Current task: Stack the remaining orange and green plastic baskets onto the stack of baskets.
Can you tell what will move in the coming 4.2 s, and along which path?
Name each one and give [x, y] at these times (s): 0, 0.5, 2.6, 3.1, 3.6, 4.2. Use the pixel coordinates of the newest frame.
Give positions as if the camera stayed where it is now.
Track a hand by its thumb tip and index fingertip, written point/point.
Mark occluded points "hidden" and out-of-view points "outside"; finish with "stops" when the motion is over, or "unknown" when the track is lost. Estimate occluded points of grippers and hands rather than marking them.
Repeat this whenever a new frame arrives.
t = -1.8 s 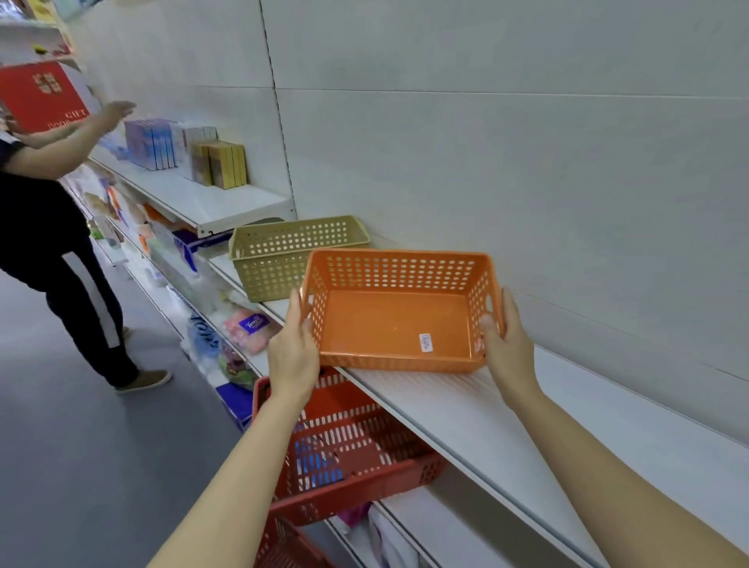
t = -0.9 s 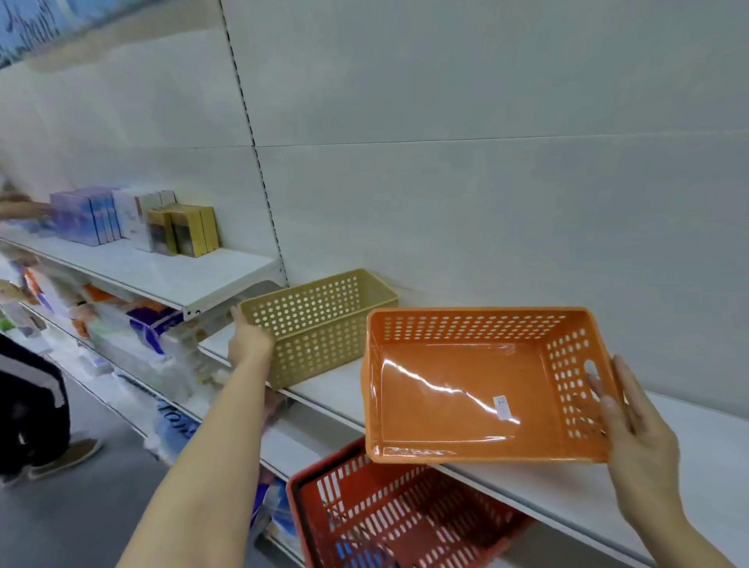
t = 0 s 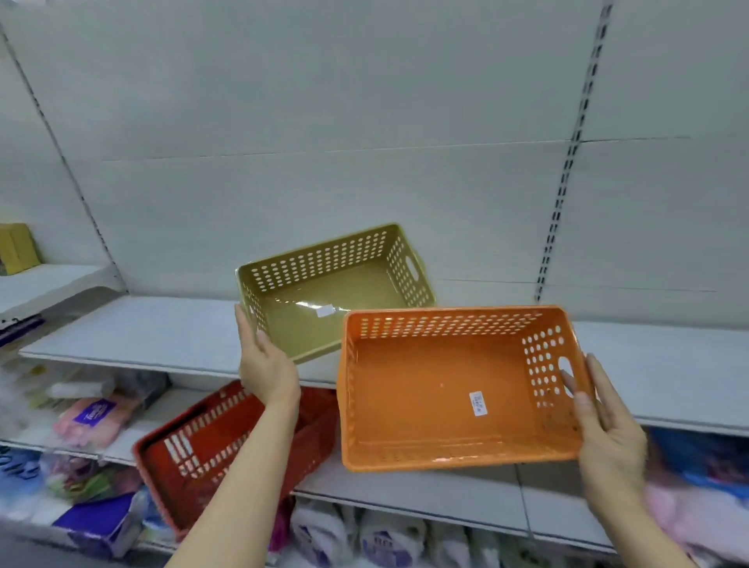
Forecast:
orange perforated plastic basket: [462, 386] [738, 450] hidden hidden outside outside
green perforated plastic basket: [334, 289] [517, 279] hidden hidden outside outside
left hand: [257, 331]/[235, 306] [448, 314]/[430, 280] unknown
right hand: [582, 385]/[594, 356] outside unknown

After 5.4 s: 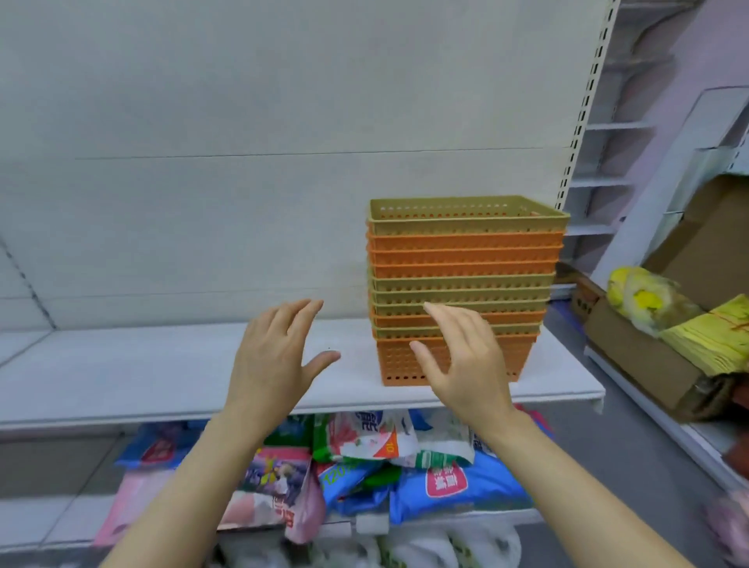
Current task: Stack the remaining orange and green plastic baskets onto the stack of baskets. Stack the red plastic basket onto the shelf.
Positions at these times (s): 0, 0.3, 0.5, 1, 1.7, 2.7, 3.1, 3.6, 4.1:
left hand: [336, 349]/[312, 305] [272, 453]/[244, 414] [229, 545]/[197, 504] outside outside outside outside outside outside
right hand: [417, 337]/[429, 305] [366, 426]/[373, 389] [330, 505]/[336, 461] outside outside outside outside outside outside

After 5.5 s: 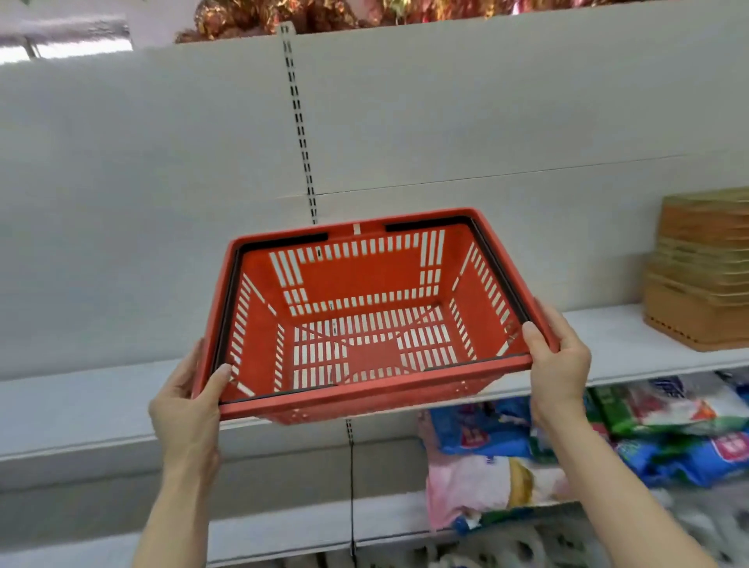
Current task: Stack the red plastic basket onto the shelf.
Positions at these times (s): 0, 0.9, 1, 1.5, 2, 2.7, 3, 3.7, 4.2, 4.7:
red shopping basket: [372, 316] [532, 325] [531, 327] [530, 319] [556, 305] stops
left hand: [230, 365]/[205, 337] [483, 289]/[461, 275] [484, 291]/[463, 278] [493, 275]/[476, 284] [501, 411]/[461, 388] outside outside outside outside outside
right hand: [528, 323]/[534, 295] [740, 262]/[729, 258] [736, 262]/[722, 262] [731, 257]/[723, 259] [570, 376]/[564, 354] outside outside outside outside outside

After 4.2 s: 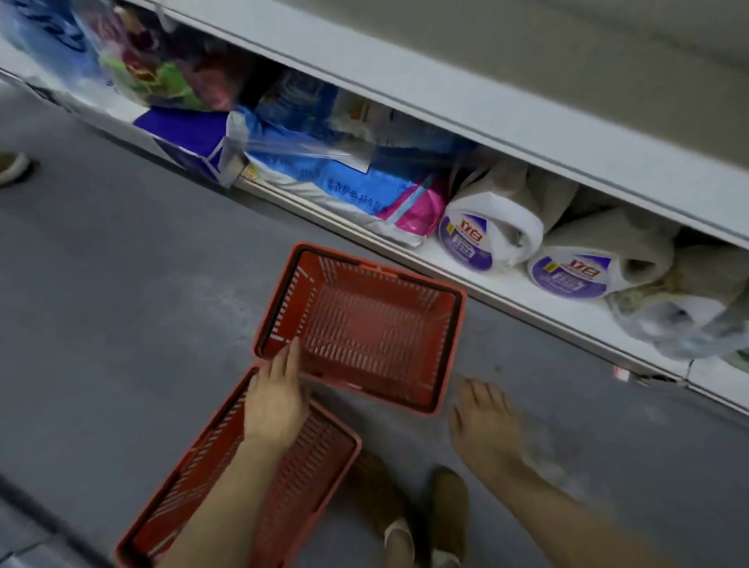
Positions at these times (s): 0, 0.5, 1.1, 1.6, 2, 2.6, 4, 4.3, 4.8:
red shopping basket: [360, 328] [363, 327] [418, 352] outside hidden hidden hidden hidden hidden
left hand: [304, 395]/[292, 350] [287, 324]/[269, 291] [280, 355]/[261, 293] [587, 509]/[507, 277] unknown
right hand: [454, 406]/[462, 390] [432, 377]/[458, 350] [556, 422]/[605, 375] outside unknown

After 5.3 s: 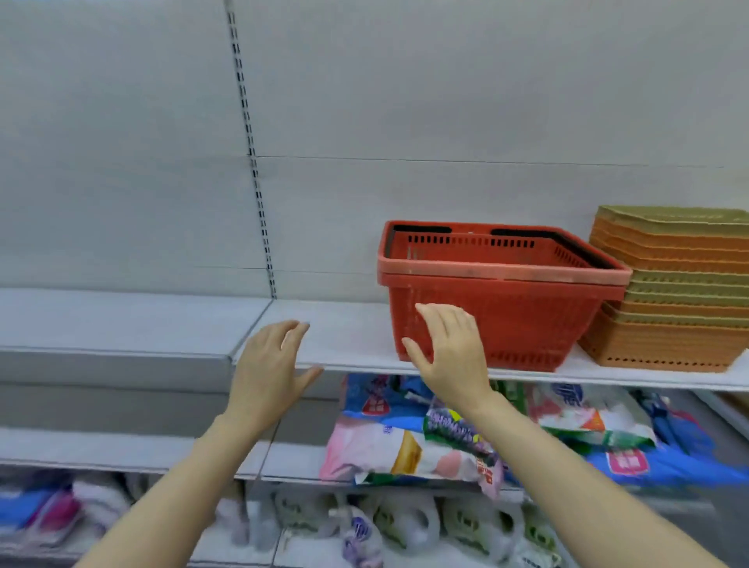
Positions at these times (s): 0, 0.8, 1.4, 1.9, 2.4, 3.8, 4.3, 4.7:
left hand: [317, 376]/[301, 333] outside outside outside outside outside outside outside
right hand: [409, 335]/[422, 308] outside outside outside outside outside [93, 337]/[109, 291] [266, 238]/[290, 195]

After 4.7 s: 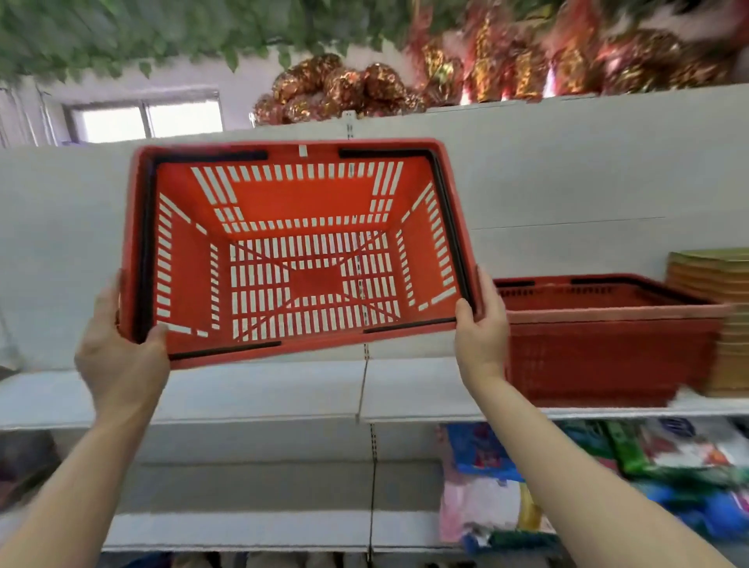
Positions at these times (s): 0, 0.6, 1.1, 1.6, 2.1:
red shopping basket: [298, 252] [611, 186] [608, 249] [604, 285] [605, 285]
left hand: [171, 321]/[125, 269] [471, 231]/[459, 190] [497, 245]/[491, 228] [516, 283]/[478, 284] [533, 310]/[500, 298]
right hand: [463, 301]/[476, 268] outside [740, 237]/[740, 221] [709, 284]/[725, 282] [702, 306]/[727, 285]

